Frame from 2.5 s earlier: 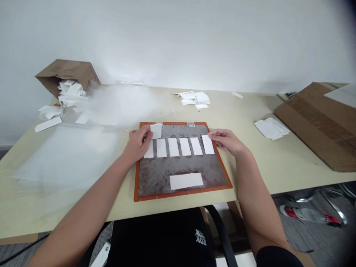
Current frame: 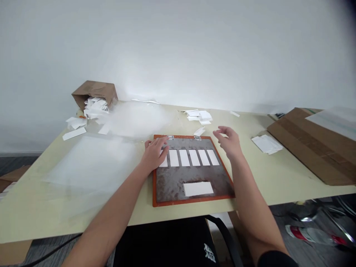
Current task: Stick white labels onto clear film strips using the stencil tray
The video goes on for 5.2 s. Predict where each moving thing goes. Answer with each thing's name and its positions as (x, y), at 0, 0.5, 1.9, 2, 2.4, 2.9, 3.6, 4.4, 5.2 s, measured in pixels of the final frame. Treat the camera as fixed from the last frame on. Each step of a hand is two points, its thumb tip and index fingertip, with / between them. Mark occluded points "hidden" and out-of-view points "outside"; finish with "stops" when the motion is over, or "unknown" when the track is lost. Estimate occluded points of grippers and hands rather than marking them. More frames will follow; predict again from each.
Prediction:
hinged grey metal stencil lid: (190, 168) (190, 168) (193, 112) (189, 110) (183, 113) (184, 116) stops
left hand: (166, 147)/(169, 139) (164, 144)/(166, 138) (147, 133)/(152, 131) (147, 133)/(152, 131) (150, 134)/(154, 130) (149, 132)/(144, 123) (153, 148)/(158, 146) (160, 162)/(163, 143) (159, 163)/(162, 149)
right hand: (214, 131)/(218, 128) (200, 193)/(197, 182) (207, 83)/(208, 89) (202, 75)/(203, 86) (186, 95)/(184, 96) (167, 114)/(150, 96) (169, 158)/(169, 155) (165, 167)/(165, 151) (166, 168)/(164, 150)

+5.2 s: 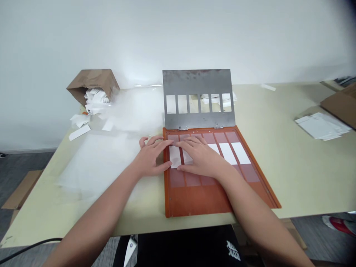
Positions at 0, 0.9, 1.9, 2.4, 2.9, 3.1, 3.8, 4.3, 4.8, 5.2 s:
left hand: (170, 162)/(172, 144) (171, 161)/(172, 152) (176, 173)/(174, 151) (176, 173)/(174, 150) (177, 173)/(174, 151) (177, 173)/(174, 151) (177, 172)/(174, 151) (173, 164)/(173, 154) (178, 171)/(173, 155) (178, 167)/(173, 155)
right hand: (179, 167)/(174, 146) (178, 167)/(175, 153) (179, 166)/(176, 150) (179, 166)/(176, 151) (178, 166)/(176, 151) (178, 166)/(176, 151) (178, 165)/(177, 151) (181, 186)/(176, 155) (176, 163)/(179, 158) (178, 154)/(180, 157)

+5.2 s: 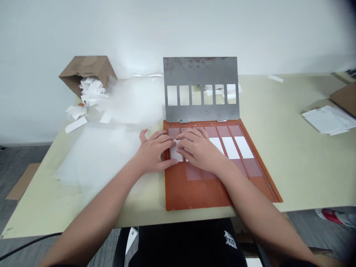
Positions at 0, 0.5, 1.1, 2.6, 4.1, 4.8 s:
left hand: (178, 161)/(174, 149) (174, 158)/(173, 148) (172, 156)/(174, 138) (199, 185)/(183, 161) stops
right hand: (179, 148)/(180, 151) (180, 147)/(181, 151) (181, 147)/(181, 150) (179, 146)/(179, 148) (178, 140)/(175, 133) (179, 146)/(178, 151)

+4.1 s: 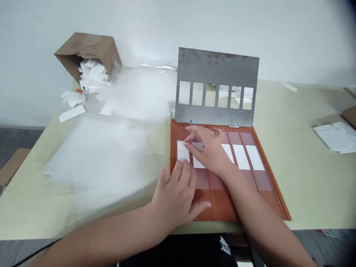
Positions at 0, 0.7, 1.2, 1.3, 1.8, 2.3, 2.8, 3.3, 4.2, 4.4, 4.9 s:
clear film strip with white label: (183, 152) (183, 154) (184, 154) (184, 155) (184, 154) (184, 154) (183, 154) (183, 152) (292, 138) (312, 141) (312, 138)
left hand: (211, 198)/(191, 167) (211, 198)/(191, 168) (208, 193)/(191, 168) (208, 193)/(191, 167) (208, 193)/(191, 168) (207, 192)/(191, 168) (209, 194)/(191, 169) (189, 167)/(186, 173) (200, 165)/(199, 167) (205, 166)/(207, 168) (201, 135)/(202, 135)
right hand: (188, 143)/(185, 134) (189, 150)/(187, 156) (190, 150)/(185, 154) (190, 150)/(185, 154) (192, 148)/(187, 155) (193, 149)/(187, 154) (193, 155)/(181, 157) (189, 148)/(186, 144) (311, 134)/(296, 126) (338, 138)/(348, 128) (319, 146)/(319, 145)

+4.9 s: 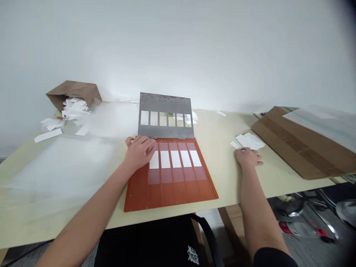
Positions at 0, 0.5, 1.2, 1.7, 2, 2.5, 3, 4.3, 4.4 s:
left hand: (152, 145)/(153, 145) (150, 147)/(151, 149) (149, 148)/(150, 151) (149, 151)/(152, 152) (145, 152)/(152, 150) (143, 151)/(151, 151) (144, 152)/(149, 151) stops
right hand: (240, 150)/(242, 150) (238, 152)/(243, 150) (248, 146)/(252, 143) (183, 144)/(184, 139) (157, 169)/(156, 152) (157, 170)/(156, 146) stops

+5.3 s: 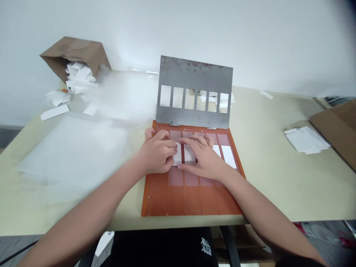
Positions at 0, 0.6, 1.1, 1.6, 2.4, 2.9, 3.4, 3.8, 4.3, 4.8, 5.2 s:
left hand: (169, 154)/(170, 158) (177, 182)/(171, 160) (173, 164)/(170, 159) (175, 164)/(171, 158) (173, 163)/(172, 157) (182, 180)/(185, 167) (191, 183)/(183, 166) (193, 184)/(182, 165) stops
right hand: (179, 166)/(179, 142) (179, 164)/(182, 157) (177, 168)/(181, 160) (185, 155)/(184, 156) (182, 152)/(183, 155) (182, 152)/(182, 154) (181, 152)/(182, 154) (181, 151)/(181, 151) (180, 151)/(179, 147) (185, 145)/(179, 135) (180, 144)/(176, 136)

